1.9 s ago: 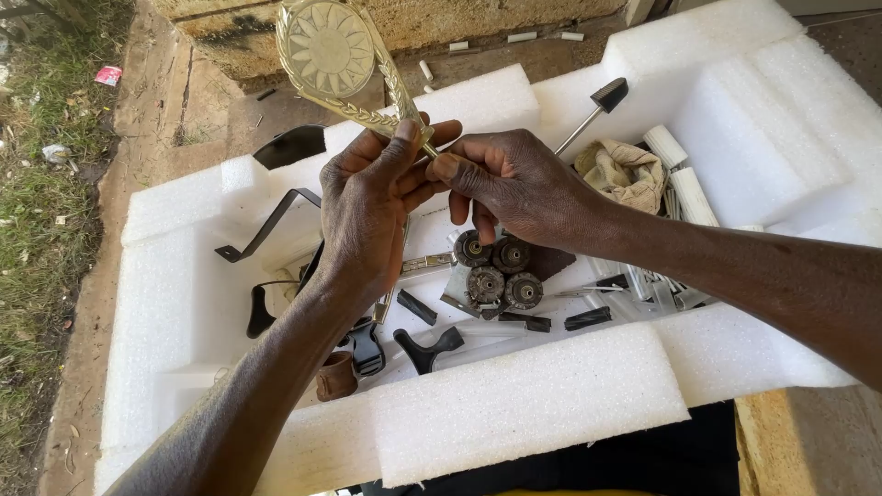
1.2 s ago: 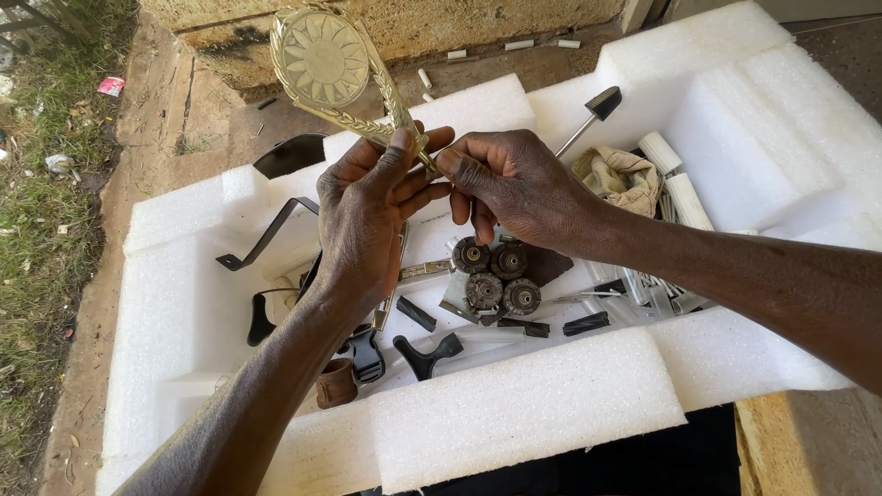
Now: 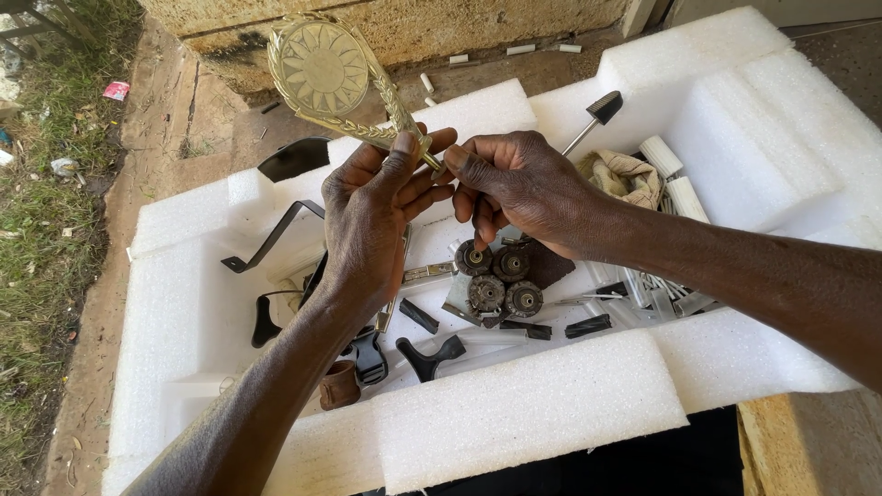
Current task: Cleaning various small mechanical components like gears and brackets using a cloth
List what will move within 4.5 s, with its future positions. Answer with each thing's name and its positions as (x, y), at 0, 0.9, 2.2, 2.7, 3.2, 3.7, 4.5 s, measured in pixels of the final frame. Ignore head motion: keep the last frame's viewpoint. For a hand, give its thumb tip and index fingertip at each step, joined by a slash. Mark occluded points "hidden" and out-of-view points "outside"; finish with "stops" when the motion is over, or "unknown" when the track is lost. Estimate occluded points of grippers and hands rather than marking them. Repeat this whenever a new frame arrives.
right hand: (447, 154)/(446, 191) (452, 151)/(443, 178) (450, 151)/(438, 199) (435, 178)/(443, 191) (444, 163)/(444, 204) stops

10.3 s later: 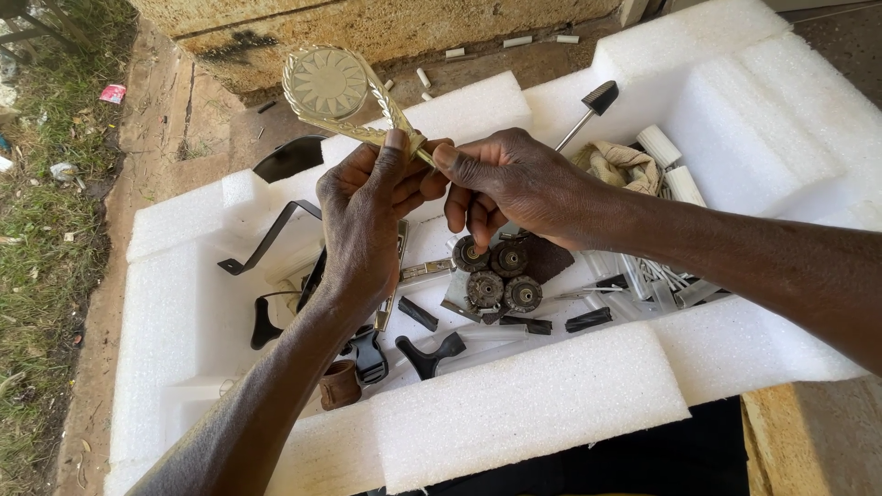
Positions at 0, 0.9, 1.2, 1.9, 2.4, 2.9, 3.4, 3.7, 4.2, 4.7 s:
gold sun-and-wreath trophy ornament: (345, 96) (345, 93) (346, 93) (349, 95) (351, 96) (352, 86) (349, 79) (287, 31) (278, 92) (306, 239)
left hand: (398, 135)/(426, 147) (400, 134)/(428, 142) (400, 133)/(428, 146) (400, 137)/(428, 152) (401, 135)/(427, 158) (400, 137)/(430, 146) (402, 136)/(429, 155) (347, 111)/(368, 118) (260, 159)/(264, 178) (264, 259)/(273, 249)
right hand: (437, 150)/(435, 205) (432, 155)/(443, 191) (440, 146)/(435, 199) (432, 159)/(422, 197) (436, 153)/(441, 206) (426, 177)/(457, 224) (428, 180)/(460, 220) (431, 178)/(452, 210) (437, 177)/(461, 207) (445, 173)/(466, 198)

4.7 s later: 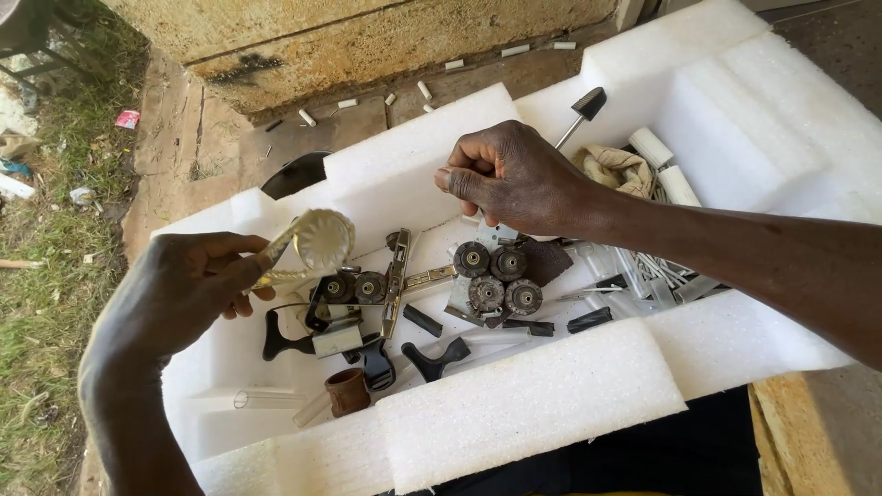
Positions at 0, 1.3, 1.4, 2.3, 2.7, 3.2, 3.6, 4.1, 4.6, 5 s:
gold sun-and-wreath trophy ornament: (309, 248) (343, 326) stops
cluster of dark round gear rollers: (498, 278) (498, 278) (498, 278) (503, 277) (481, 271) (451, 239) (434, 219) (420, 212) (401, 217) (431, 225)
flat silver metal plate: (466, 292) (466, 292) (466, 292) hidden hidden (475, 298) (485, 271) (512, 267) stops
left hand: (268, 268)/(277, 258) (503, 353)/(486, 346) (487, 357)/(478, 343) (516, 323)/(514, 242) (501, 309)/(485, 253) (465, 230)/(472, 230) (431, 194)/(446, 192) (416, 175)/(448, 179) (367, 153)/(430, 188) (429, 173)/(471, 203)
right hand: (436, 178)/(458, 201) (480, 113)/(492, 115) (497, 96)/(514, 112) (512, 128)/(517, 131) (520, 127)/(524, 131) (518, 110)/(520, 117) (469, 214)/(455, 178) (493, 244)/(484, 228) (491, 223)/(482, 220) (461, 205)/(441, 173)

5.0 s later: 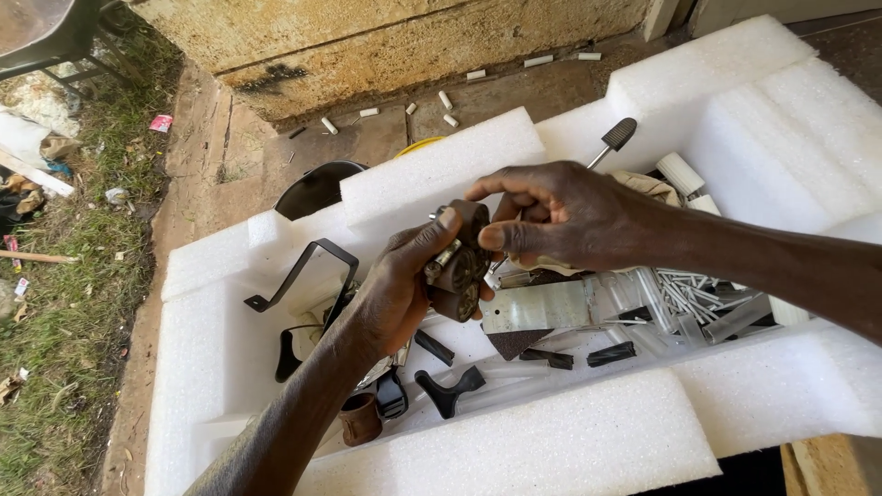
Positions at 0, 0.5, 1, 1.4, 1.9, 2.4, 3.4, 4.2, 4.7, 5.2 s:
cluster of dark round gear rollers: (456, 259) (480, 257) (486, 264) (464, 247) (458, 308) (456, 315) (448, 348) stops
single dark gear roller with pin: hidden hidden hidden (525, 199) (535, 170) (510, 202) (457, 236) (474, 236) (455, 241) (464, 223)
beige cloth: (639, 190) (639, 190) (639, 190) (639, 190) (639, 190) (639, 190) (582, 253) (542, 258) (500, 248) (533, 256)
left hand: (457, 209)/(497, 235) (532, 308)/(507, 237) (554, 285)/(531, 225) (501, 253)/(494, 203) (470, 346)/(468, 284) (544, 285)/(502, 191) (495, 258)/(471, 204) (520, 250)/(478, 212) (508, 254)/(491, 223) (505, 240)/(481, 205)
right hand: (488, 241)/(468, 203) (481, 228)/(474, 227) (486, 206)/(484, 241) (516, 161)/(495, 210) (516, 138)/(525, 178) (492, 193)/(483, 219) (549, 226)/(540, 236) (487, 213)/(479, 208) (478, 252)/(466, 220) (494, 200)/(475, 215)

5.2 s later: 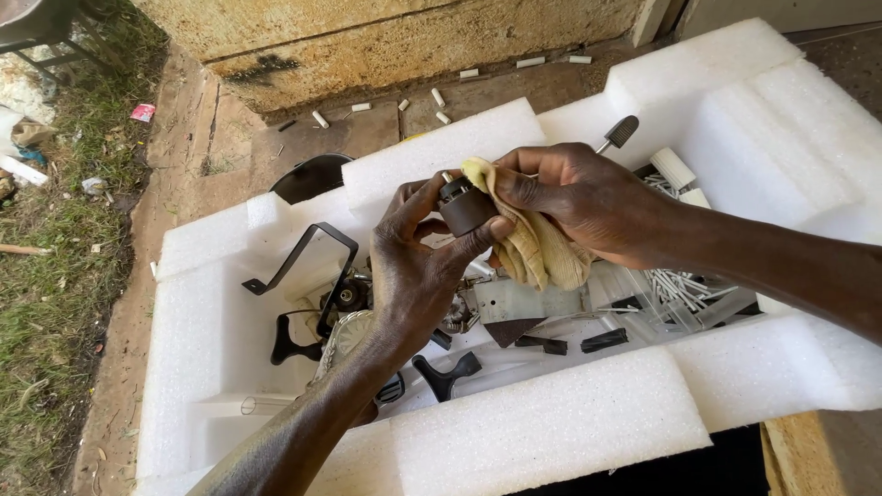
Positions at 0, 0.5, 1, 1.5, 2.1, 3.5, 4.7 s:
beige cloth: (535, 237) (540, 247) (525, 257) (533, 251) (524, 240) (525, 249) (526, 247)
left hand: (507, 222)/(482, 189) (518, 233)/(457, 151) (489, 219)/(471, 185) (499, 223)/(459, 169) (489, 217)/(453, 165) (483, 223)/(460, 174) (485, 209)/(454, 171)
right hand: (497, 183)/(475, 200) (483, 211)/(494, 225) (481, 225)/(463, 199) (498, 174)/(475, 237) (478, 178)/(466, 233) (461, 220)/(489, 212) (467, 183)/(457, 244)

